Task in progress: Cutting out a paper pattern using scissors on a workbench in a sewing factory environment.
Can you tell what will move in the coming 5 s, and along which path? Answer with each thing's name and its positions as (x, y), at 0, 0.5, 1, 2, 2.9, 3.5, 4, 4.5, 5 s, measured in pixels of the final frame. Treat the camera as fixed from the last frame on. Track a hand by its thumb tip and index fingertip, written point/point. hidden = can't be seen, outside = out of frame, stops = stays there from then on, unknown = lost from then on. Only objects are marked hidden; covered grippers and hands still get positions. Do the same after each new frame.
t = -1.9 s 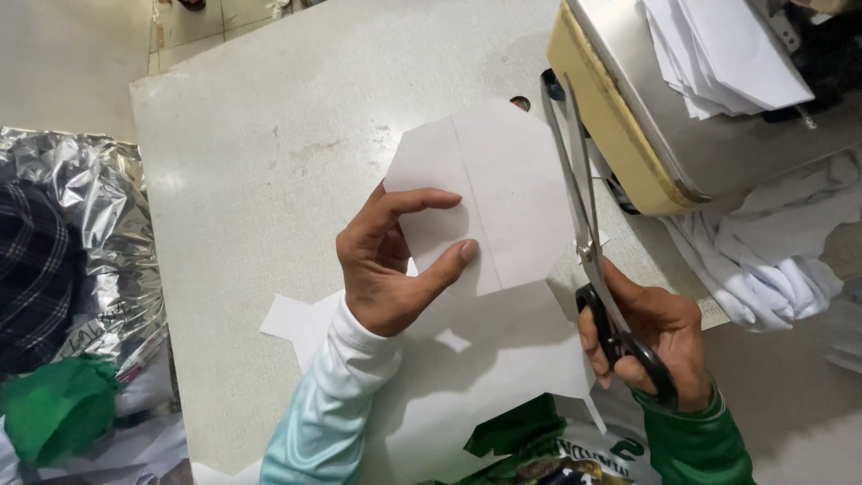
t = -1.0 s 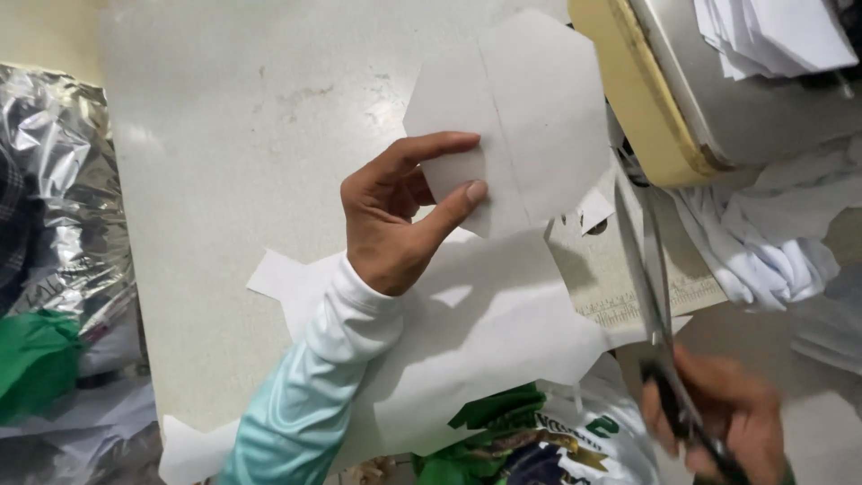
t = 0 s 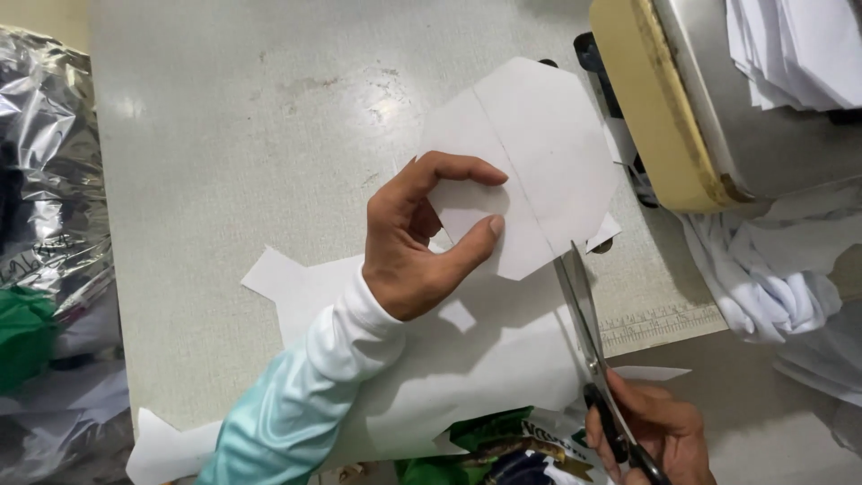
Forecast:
black-handled scissors: (597, 370) (591, 362) (592, 355) (594, 355) (595, 353) (594, 363) stops
white paper pattern piece: (520, 168) (540, 195) (551, 187) (556, 184) (553, 181) (554, 190) (552, 192) stops
left hand: (498, 218)/(492, 181) (516, 246)/(491, 231) (532, 248)/(503, 220) (537, 248)/(513, 219) (535, 244)/(512, 213) (540, 253)/(513, 221) stops
right hand: (616, 438)/(607, 367) (632, 464)/(611, 359) (631, 463)/(612, 354) (631, 470)/(610, 356) (632, 464)/(612, 354) (617, 475)/(609, 365) (610, 475)/(608, 369) (607, 478)/(611, 371) (585, 467)/(609, 370)

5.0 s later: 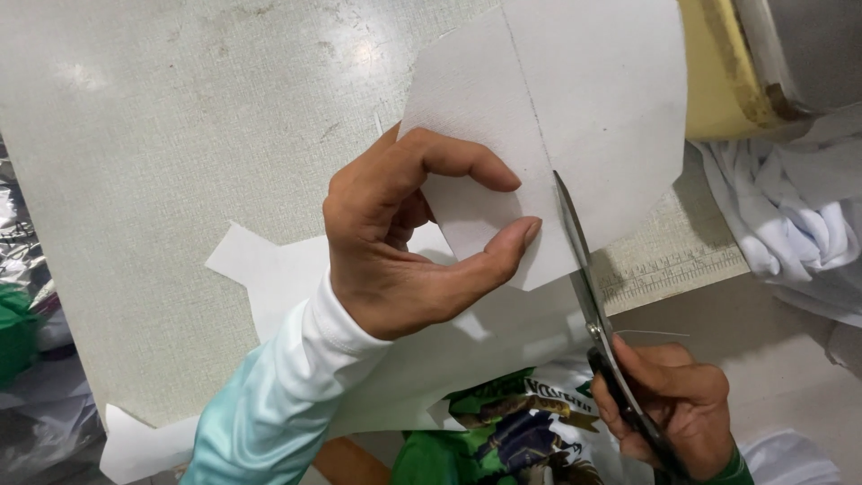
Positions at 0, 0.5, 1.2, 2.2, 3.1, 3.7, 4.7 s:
black-handled scissors: (597, 330) (592, 326) (590, 325) (593, 331) (563, 103) (547, 96) (568, 134)
white paper pattern piece: (543, 135) (542, 131) (537, 129) (518, 112) (153, 187) outside hidden
left hand: (538, 218)/(500, 184) (537, 215)/(500, 178) (533, 213)/(495, 172) (491, 177)/(461, 142) unknown
right hand: (594, 436)/(618, 334) (615, 451)/(615, 337) (607, 447)/(614, 339) (620, 450)/(624, 347) (597, 211)/(586, 155) (589, 212)/(581, 155) (485, 316)/(472, 277)

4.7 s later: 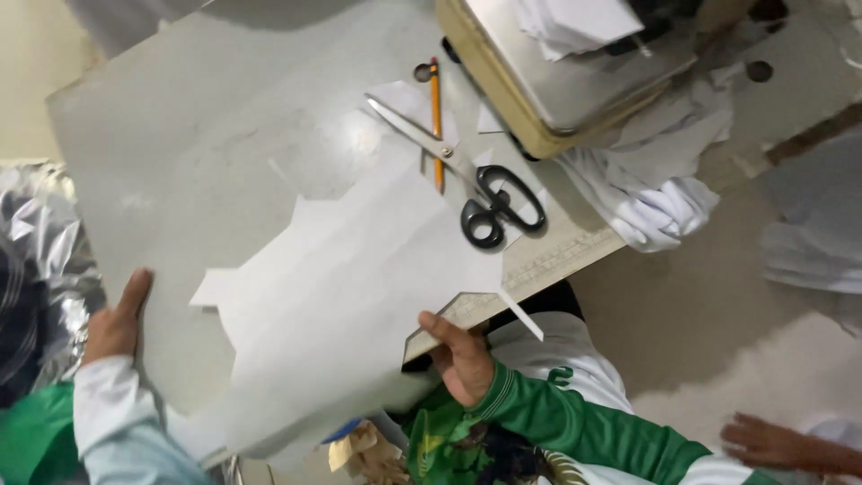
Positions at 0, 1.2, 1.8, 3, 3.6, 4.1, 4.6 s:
white paper pattern piece: hidden hidden hidden hidden hidden (49, 340) (290, 255)
left hand: (146, 272)/(132, 303) (165, 319)/(157, 358) (163, 326)/(150, 371) unknown
right hand: (428, 318)/(421, 293) (459, 328)/(452, 327) (462, 331)/(453, 312) (469, 333)/(472, 296) (468, 335)/(462, 285) (511, 412)/(469, 392) (494, 289)/(496, 251)

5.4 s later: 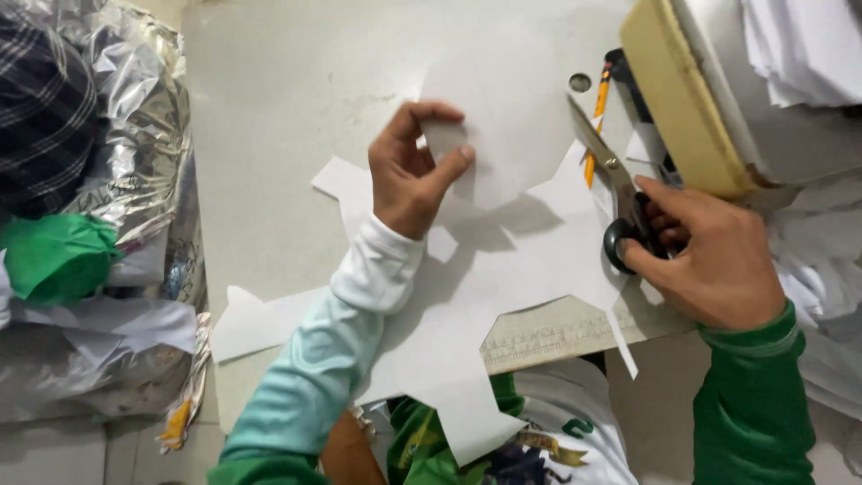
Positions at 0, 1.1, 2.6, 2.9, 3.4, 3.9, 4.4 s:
black-handled scissors: (616, 175) (621, 377) (596, 338) (595, 343) (598, 345) (600, 362) (600, 354)
white paper pattern piece: (496, 124) (546, 149) (579, 209) stops
left hand: (472, 146)/(458, 118) (515, 172)/(463, 174) (559, 230)/(514, 166) (556, 227)/(515, 169) stops
right hand: (630, 245)/(642, 175) (645, 398)/(624, 438) (592, 392)/(603, 328) (594, 384)/(597, 342) (588, 404)/(601, 337) (614, 361)/(592, 418) (599, 392)/(595, 373)

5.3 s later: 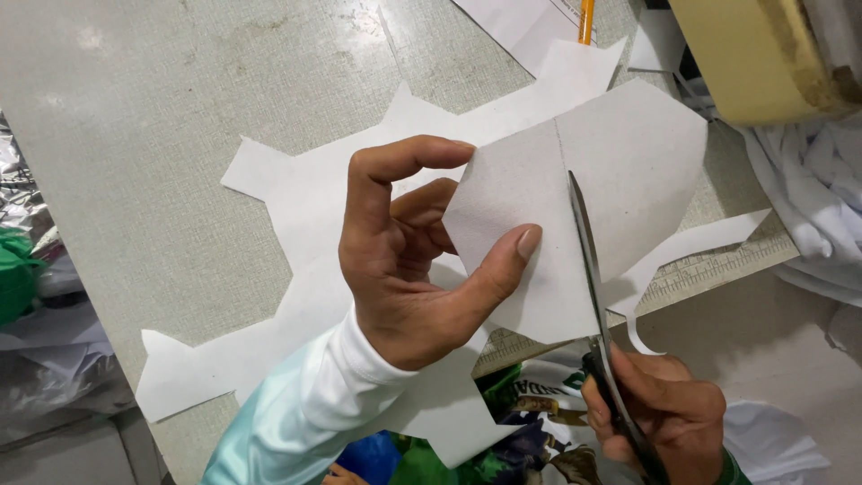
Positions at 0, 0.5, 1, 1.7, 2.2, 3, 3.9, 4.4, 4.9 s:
black-handled scissors: (601, 339) (603, 341) (606, 341) (597, 328) (596, 329) (595, 333) (587, 345) (582, 336) (612, 297)
white paper pattern piece: (566, 210) (565, 210) (560, 222) (546, 224) (527, 241) (524, 250) (522, 265) (472, 241) (314, 153)
left hand: (532, 234)/(460, 164) (535, 237)/(461, 166) (541, 242)/(472, 173) (526, 230)/(467, 171) (512, 222)/(482, 166) (513, 230)/(486, 180) (519, 240)/(492, 191) (477, 214)/(443, 156) (225, 83)/(156, 40)
right hand: (605, 412)/(603, 370) (619, 349)/(598, 419) (600, 424)/(610, 340) (606, 390)/(606, 356) (622, 348)/(601, 393) (621, 377)/(610, 375) (595, 441)/(614, 335) (605, 442)/(615, 334) (671, 409)/(638, 280)

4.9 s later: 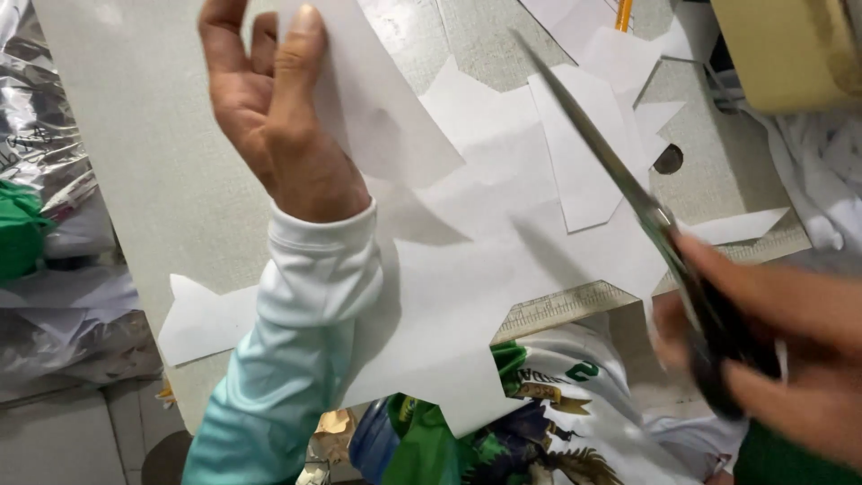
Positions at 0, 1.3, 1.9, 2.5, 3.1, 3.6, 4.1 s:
black-handled scissors: (657, 222) (388, 82) stops
white paper pattern piece: (370, 94) (360, 118) (435, 145) outside outside outside outside
white paper pattern half: (587, 145) (581, 130) (488, 120) outside outside outside outside
left hand: (301, 14)/outside (301, 39)/(426, 44) (422, 74)/(509, 28) (398, 61)/outside (368, 28)/outside (331, 13)/outside (329, 16)/outside
right hand: (684, 367)/(662, 243) (580, 119)/(565, 57) (532, 96)/(522, 53) outside outside outside outside

